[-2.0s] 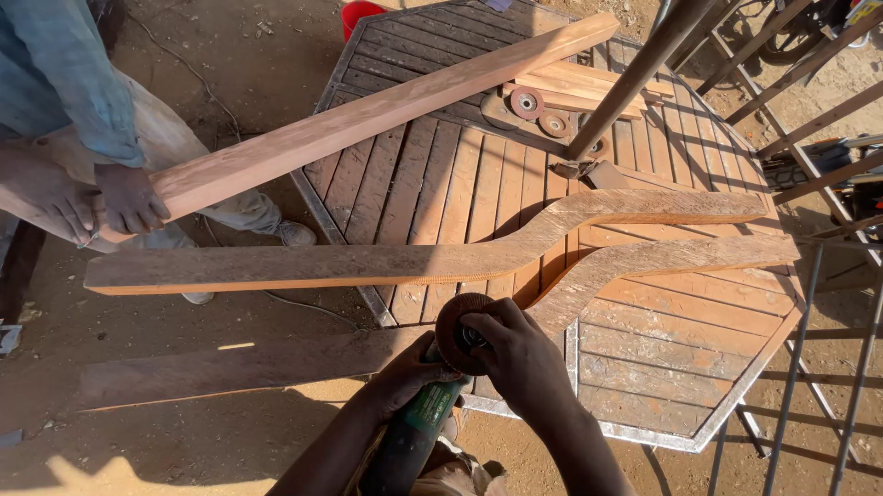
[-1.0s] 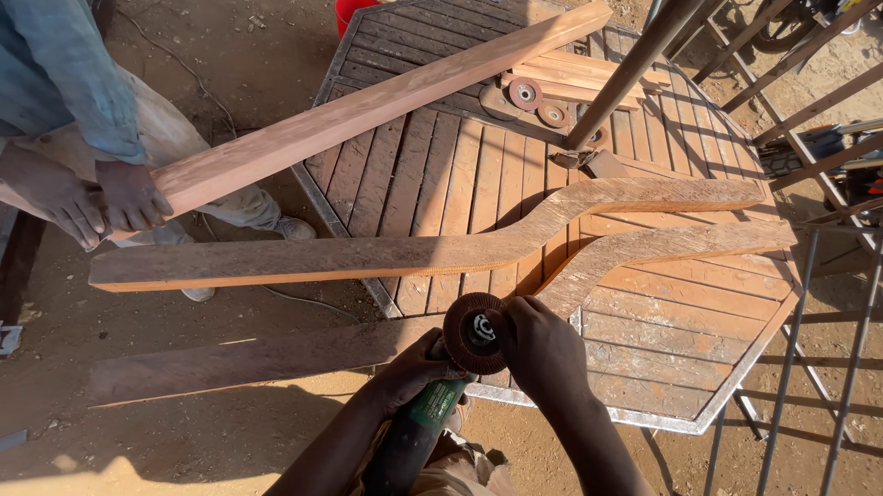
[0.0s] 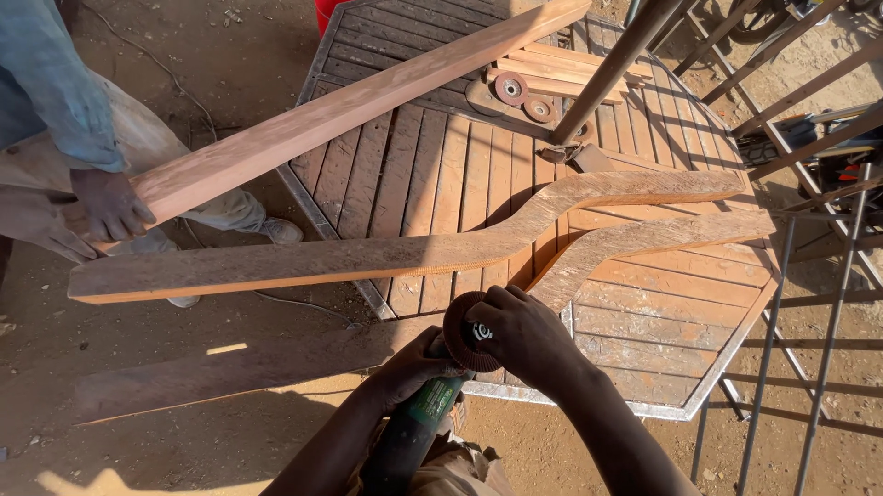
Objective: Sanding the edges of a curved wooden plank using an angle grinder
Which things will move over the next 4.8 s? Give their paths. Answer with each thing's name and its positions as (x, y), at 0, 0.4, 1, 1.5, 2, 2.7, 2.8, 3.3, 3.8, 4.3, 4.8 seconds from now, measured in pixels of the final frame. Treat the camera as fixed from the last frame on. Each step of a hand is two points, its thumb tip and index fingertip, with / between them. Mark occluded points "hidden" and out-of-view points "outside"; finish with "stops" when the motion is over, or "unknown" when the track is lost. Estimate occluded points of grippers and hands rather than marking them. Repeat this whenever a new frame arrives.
green angle grinder with sanding disc: (435, 395) (440, 390) (449, 395) (449, 394) (456, 394) (436, 384) (434, 378) (420, 392) (433, 388) (459, 378) (463, 385)
metal grinder lock nut: (480, 331) (487, 325) (495, 330) (496, 329) (502, 331) (520, 314) (520, 314) (514, 310) (521, 288) (498, 306) (502, 314)
left hand: (469, 372)/(461, 345) (474, 363)/(465, 342) (483, 368)/(475, 345) (484, 367)/(476, 342) (488, 369)/(482, 343) (461, 348)/(459, 326) (463, 352)/(458, 327) (437, 363)/(437, 334) (455, 359)/(447, 337) (485, 351)/(473, 328) (491, 359)/(479, 334)
right hand: (471, 349)/(479, 324) (503, 340)/(491, 315) (502, 346)/(508, 324) (503, 343)/(497, 319) (530, 333)/(534, 336) (591, 330)/(593, 335) (573, 342)/(577, 341) (521, 312)/(519, 306) (509, 299)/(514, 290) (491, 322)/(488, 300) (496, 302)/(517, 321)

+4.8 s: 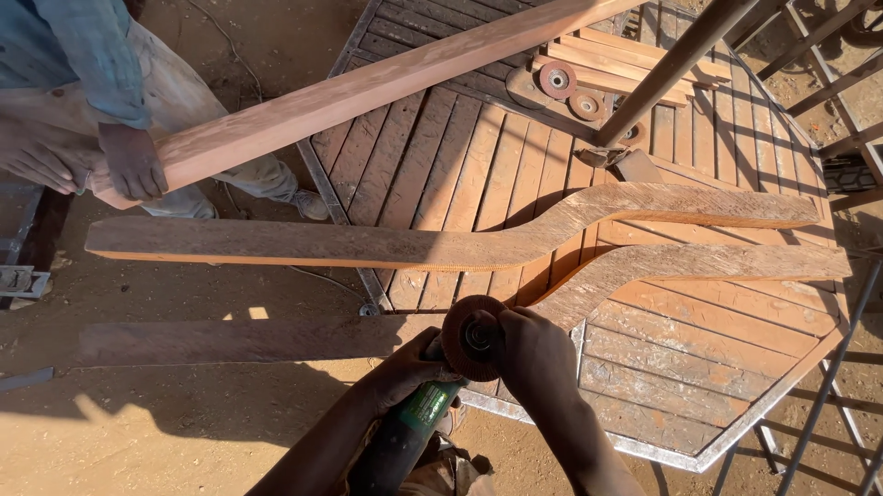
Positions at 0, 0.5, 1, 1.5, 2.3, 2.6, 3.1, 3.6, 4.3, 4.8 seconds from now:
metal grinder lock nut: (477, 335) (482, 336) (487, 339) (487, 339) (491, 350) (487, 346) (486, 345) (485, 342) (470, 328) (477, 348)
left hand: (463, 378)/(461, 348) (464, 376)/(464, 348) (468, 377)/(467, 351) (469, 380)/(466, 349) (471, 388)/(471, 355) (470, 387)/(469, 356) (467, 387)/(463, 349) (460, 385)/(461, 340) (452, 373)/(446, 333) (456, 389)/(451, 357)
right hand: (478, 319)/(501, 342) (504, 326)/(503, 310) (508, 330)/(504, 311) (487, 347)/(497, 334) (493, 360)/(487, 342) (479, 353)/(503, 333) (499, 362)/(487, 329) (502, 365)/(499, 314) (491, 347)/(508, 311) (457, 364)/(465, 286)

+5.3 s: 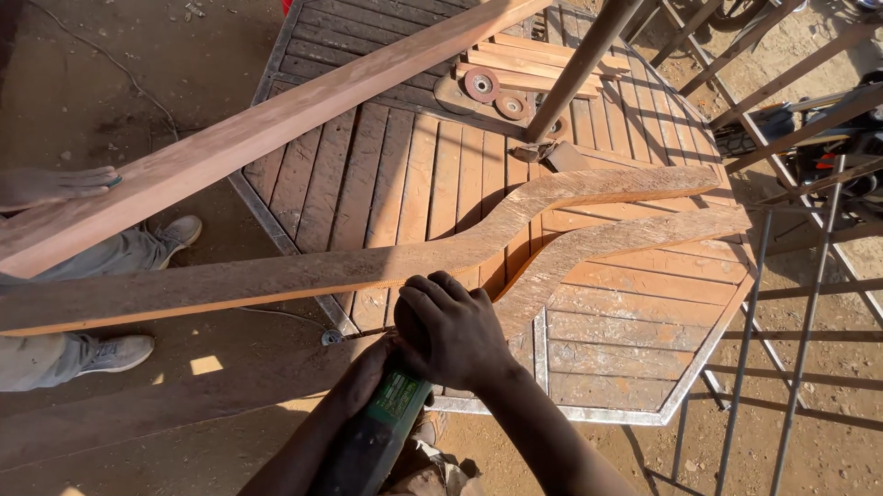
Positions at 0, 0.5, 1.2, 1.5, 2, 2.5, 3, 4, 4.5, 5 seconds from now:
green angle grinder with sanding disc: (397, 393) (417, 376) (580, 374) (642, 382) (682, 383) (642, 342) (531, 360) (270, 455) (366, 445) (370, 456)
curved wooden plank: (519, 302) (519, 302) (508, 317) (539, 316) (592, 315) (564, 328) (564, 328) (492, 346) (498, 341) (501, 341)
metal grinder lock nut: (443, 326) (431, 299) (567, 314) (639, 327) (659, 331) hidden hidden hidden hidden hidden
left hand: (409, 339)/(432, 368) (405, 333)/(415, 323) (385, 376)/(399, 324) (435, 372)/(450, 328) (521, 363)/(526, 316) (634, 407)/(601, 376) (401, 413)/(392, 407) (150, 395)/(228, 395) (170, 386)/(236, 395) (173, 382)/(240, 396)
right hand: (394, 340)/(402, 293) (437, 351)/(458, 317) (599, 384)/(554, 395) (649, 403)/(616, 396) (684, 399)/(652, 393) (634, 336)/(613, 339) (527, 361)/(517, 363) outside/(298, 473) (328, 484)/(370, 478) (335, 493)/(374, 490)

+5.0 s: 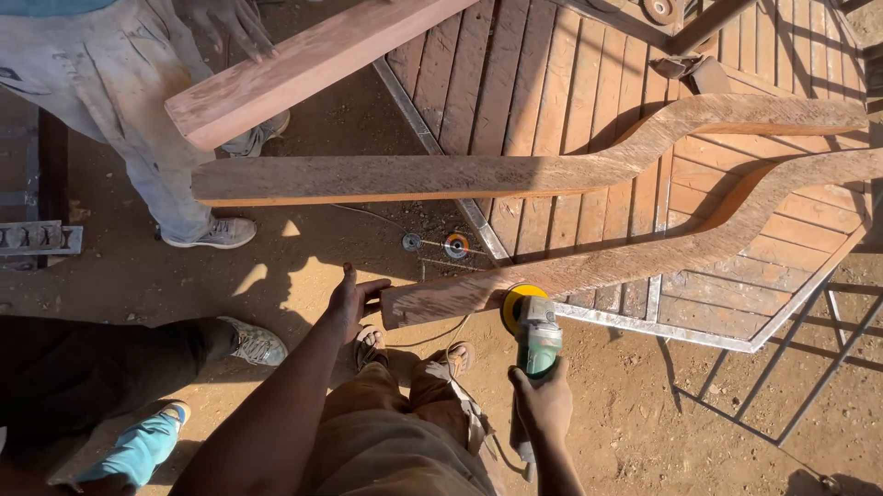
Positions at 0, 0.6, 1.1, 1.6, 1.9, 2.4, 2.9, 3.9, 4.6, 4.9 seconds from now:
green angle grinder with sanding disc: (538, 347) (483, 330) (450, 329) (487, 317) (441, 325) (456, 339) (435, 351) (552, 331) (567, 306) (642, 295)
curved wooden plank: (635, 262) (629, 264) (630, 262) (630, 264) (627, 265) (628, 265) (628, 266) (648, 265) (658, 259) (675, 252)
left hand: (344, 265)/(392, 284) (337, 268)/(383, 285) (334, 273)/(385, 287) (329, 273)/(382, 290) (324, 270)/(380, 293) (326, 267)/(382, 292) (329, 266)/(383, 292) (409, 295)/(398, 289) stops
right hand: (510, 373)/(539, 374) (471, 367)/(499, 357) (450, 367)/(473, 350) (472, 355)/(499, 346) (438, 364)/(465, 346) (447, 381)/(473, 364) (436, 390)/(461, 372) (533, 357)/(562, 355) (560, 344)/(583, 323) (609, 326)/(644, 314)

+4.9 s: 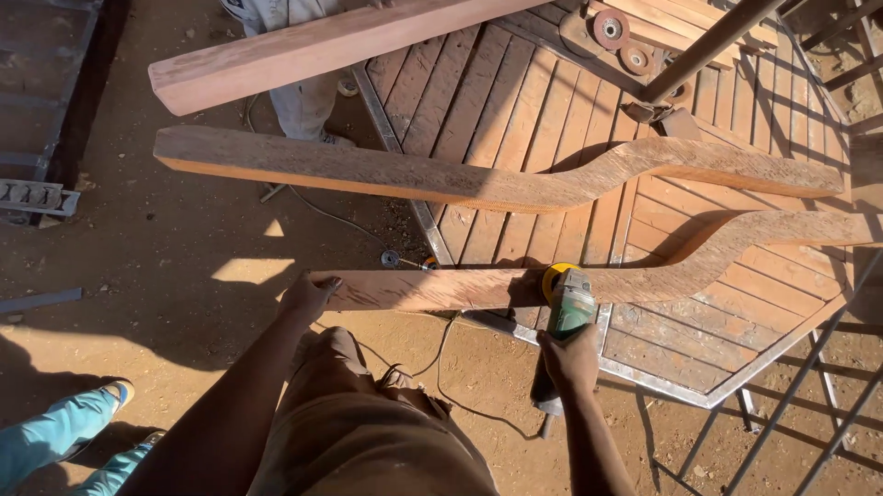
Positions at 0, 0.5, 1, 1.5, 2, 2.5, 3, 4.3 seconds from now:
green angle grinder with sanding disc: (570, 314) (512, 301) (500, 313) (602, 318) (450, 342) (549, 333) (517, 343) (443, 341)
curved wooden plank: (621, 285) (617, 290) (604, 293) (627, 291) (605, 293) stops
right hand: (532, 341)/(572, 336) (500, 336)/(530, 321) (483, 347)/(514, 333) (571, 341)/(605, 339) (458, 382)/(479, 360) (520, 367)/(556, 355) (505, 382)/(533, 371) (448, 382)/(473, 358)

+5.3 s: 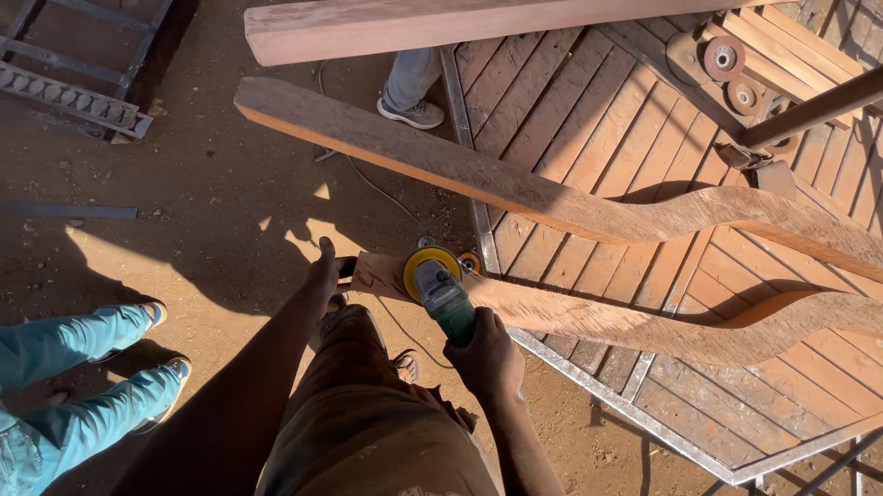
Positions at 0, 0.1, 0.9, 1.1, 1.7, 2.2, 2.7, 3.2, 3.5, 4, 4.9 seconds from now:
green angle grinder with sanding disc: (450, 306) (482, 304) (392, 298) (410, 290) (385, 308) (393, 311) (527, 350) (538, 362) (566, 352) (527, 311) (624, 326)
curved wooden plank: (635, 329) (632, 326) (602, 316) (597, 315) (604, 320) (623, 325) (641, 328) (643, 328) (659, 329) (633, 295) (670, 315)
left hand: (327, 234)/(356, 262) (323, 236)/(360, 262) (293, 223)/(346, 259) (292, 223)/(347, 260) (282, 230)/(343, 264) (288, 231)/(348, 264) (358, 250)/(360, 264) (345, 263)/(351, 270) (379, 263)/(371, 268) (354, 205)/(338, 228) (455, 269)/(423, 241)
right hand: (451, 345)/(479, 320) (474, 345)/(504, 334) (390, 342)/(417, 320) (393, 332)/(423, 322) (385, 352)/(410, 331) (398, 360)/(422, 334) (495, 382)/(532, 381) (509, 392)/(545, 392) (530, 378)/(567, 380) (494, 337)/(529, 340) (595, 354)/(627, 357)

